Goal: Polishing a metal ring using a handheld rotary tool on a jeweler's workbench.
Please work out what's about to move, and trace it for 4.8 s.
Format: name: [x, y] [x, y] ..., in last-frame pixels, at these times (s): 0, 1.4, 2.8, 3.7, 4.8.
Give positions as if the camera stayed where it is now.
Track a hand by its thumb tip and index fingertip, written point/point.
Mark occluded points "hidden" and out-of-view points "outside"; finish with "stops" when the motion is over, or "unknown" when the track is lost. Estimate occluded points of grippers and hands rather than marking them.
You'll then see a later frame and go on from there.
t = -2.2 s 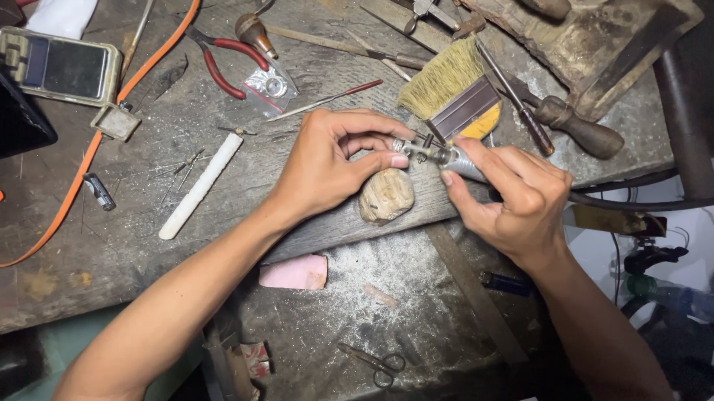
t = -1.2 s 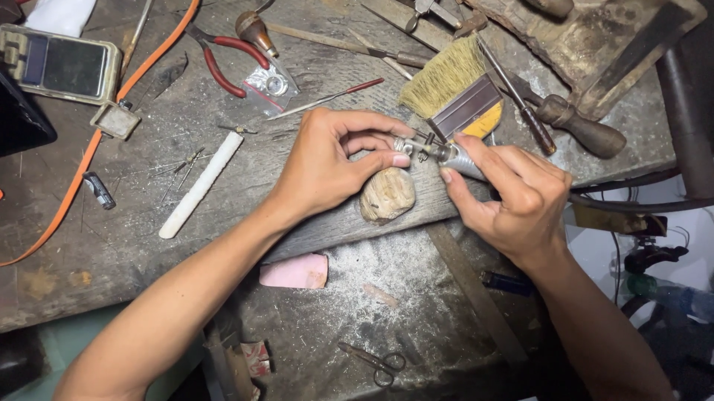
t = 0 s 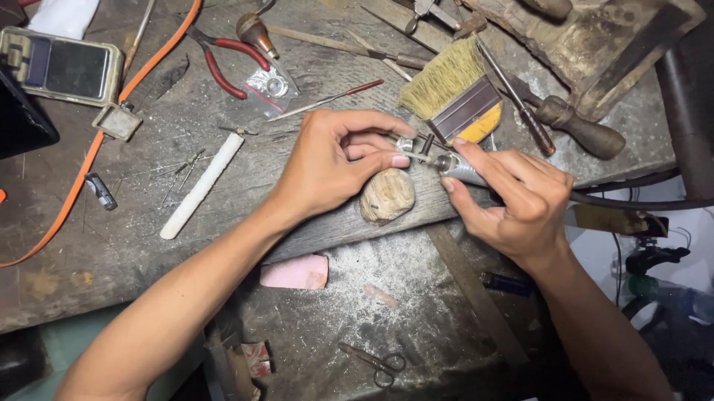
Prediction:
silver rotary tool handpiece: [462, 169] [458, 170] [461, 171] [464, 170] [480, 165]
left hand: [409, 161]/[413, 133] [408, 159]/[413, 135] [405, 157]/[414, 133] [404, 158]/[413, 136] [408, 160]/[402, 146]
right hand: [450, 171]/[458, 143] [446, 169]/[452, 148] [448, 171]/[455, 148] [451, 169]/[458, 145] [465, 162]/[477, 139]

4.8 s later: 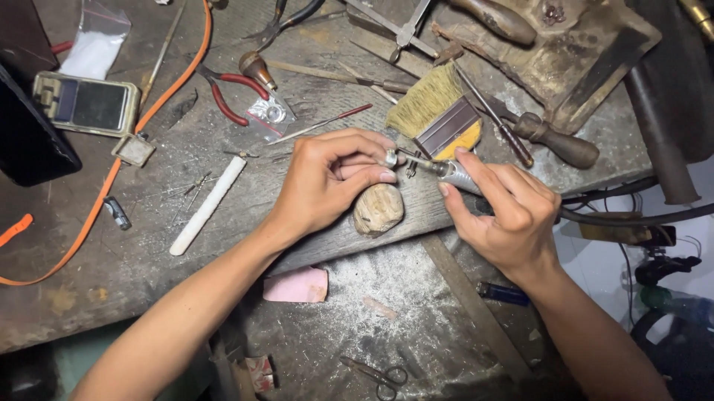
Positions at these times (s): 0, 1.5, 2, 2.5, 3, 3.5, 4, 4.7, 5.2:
left hand: [395, 174]/[389, 161] [389, 171]/[394, 136] [390, 171]/[405, 152] [389, 170]/[402, 150] [392, 174]/[403, 136] [388, 172]/[396, 144] stops

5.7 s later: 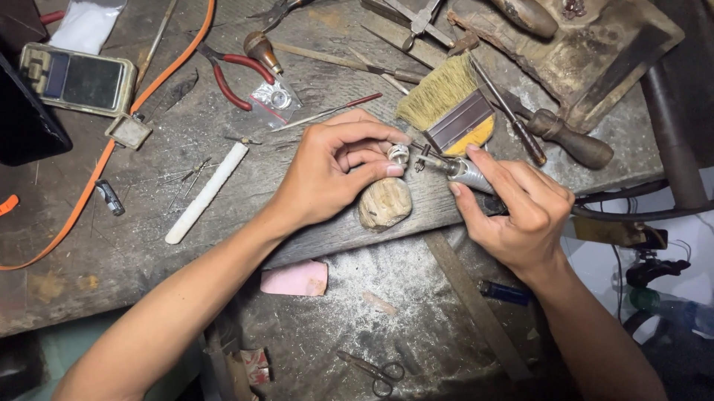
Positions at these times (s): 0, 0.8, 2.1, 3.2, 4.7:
silver ring: [398, 155] [399, 156] [344, 225] [321, 229] [329, 211]
wide brush with yellow handle: [450, 108] [450, 108] [463, 113] [441, 225] [448, 221]
left hand: [401, 168]/[409, 138] [401, 168]/[409, 141] [346, 233]/[349, 211] [323, 237]/[331, 216] [336, 227]/[329, 189]
right hand: [456, 174]/[471, 151] [457, 174]/[470, 152] [461, 119]/[462, 96] [451, 237]/[519, 205] [477, 228]/[515, 205]

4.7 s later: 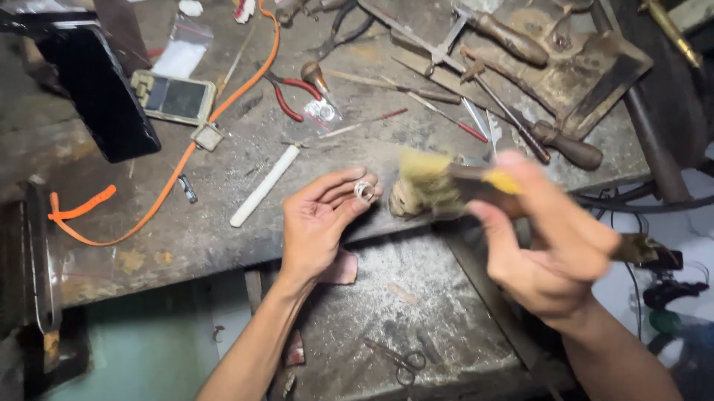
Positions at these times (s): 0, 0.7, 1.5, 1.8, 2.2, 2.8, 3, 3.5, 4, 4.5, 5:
silver ring: [364, 190] [372, 174] [394, 151] [399, 150] [414, 149] [423, 158] [423, 159] [423, 159] [423, 161] [424, 161] [414, 145]
silver rotary tool handpiece: [468, 166] [468, 166] [472, 170] [475, 167] [473, 170] [462, 178] [464, 175] [461, 179] [461, 180] [463, 178] [478, 178]
wide brush with yellow handle: [460, 186] [472, 99] [467, 86] stops
left hand: [369, 203]/[363, 173] [376, 182]/[368, 154] [396, 159]/[391, 126] [405, 164]/[396, 125] [415, 163]/[414, 133] [422, 167]/[428, 147] [423, 167]/[428, 149] [423, 168]/[429, 147] [423, 168]/[428, 149] [423, 169]/[427, 148] [411, 148]/[421, 134]
right hand: [482, 192]/[508, 165] [482, 113]/[531, 48] [464, 177]/[472, 154] [467, 177]/[475, 151] [475, 173]/[472, 159] [467, 181]/[463, 163] [463, 177]/[464, 160] [463, 181]/[461, 166] [461, 183]/[459, 165] [464, 178]/[464, 161] [475, 180]/[479, 162]

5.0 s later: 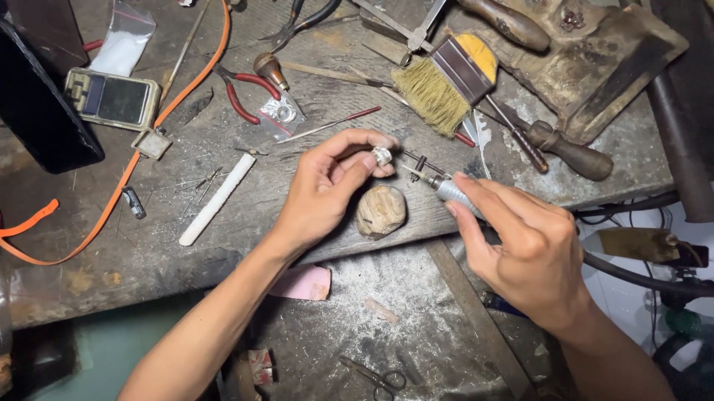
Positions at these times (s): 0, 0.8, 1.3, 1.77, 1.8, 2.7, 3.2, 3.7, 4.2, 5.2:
silver ring: [382, 156] [396, 170] [394, 171] [395, 171] [396, 172] [393, 172] [394, 169] [392, 179] stops
silver rotary tool handpiece: [457, 196] [439, 195] [436, 199] [438, 196] [439, 194] [439, 202] [458, 191] [450, 196] stops
left hand: [377, 160]/[390, 142] [395, 178]/[404, 158] [395, 178]/[404, 160] [395, 179]/[404, 160] [396, 179]/[405, 160] [394, 179]/[401, 163] [384, 175]/[400, 147] [384, 184]/[391, 173] stops
right hand: [454, 199]/[457, 178] [441, 196]/[439, 179] [436, 201]/[435, 182] [438, 197]/[438, 178] [438, 195]/[440, 176] [439, 207]/[440, 183] [452, 194]/[452, 174] [446, 197]/[446, 181] stops

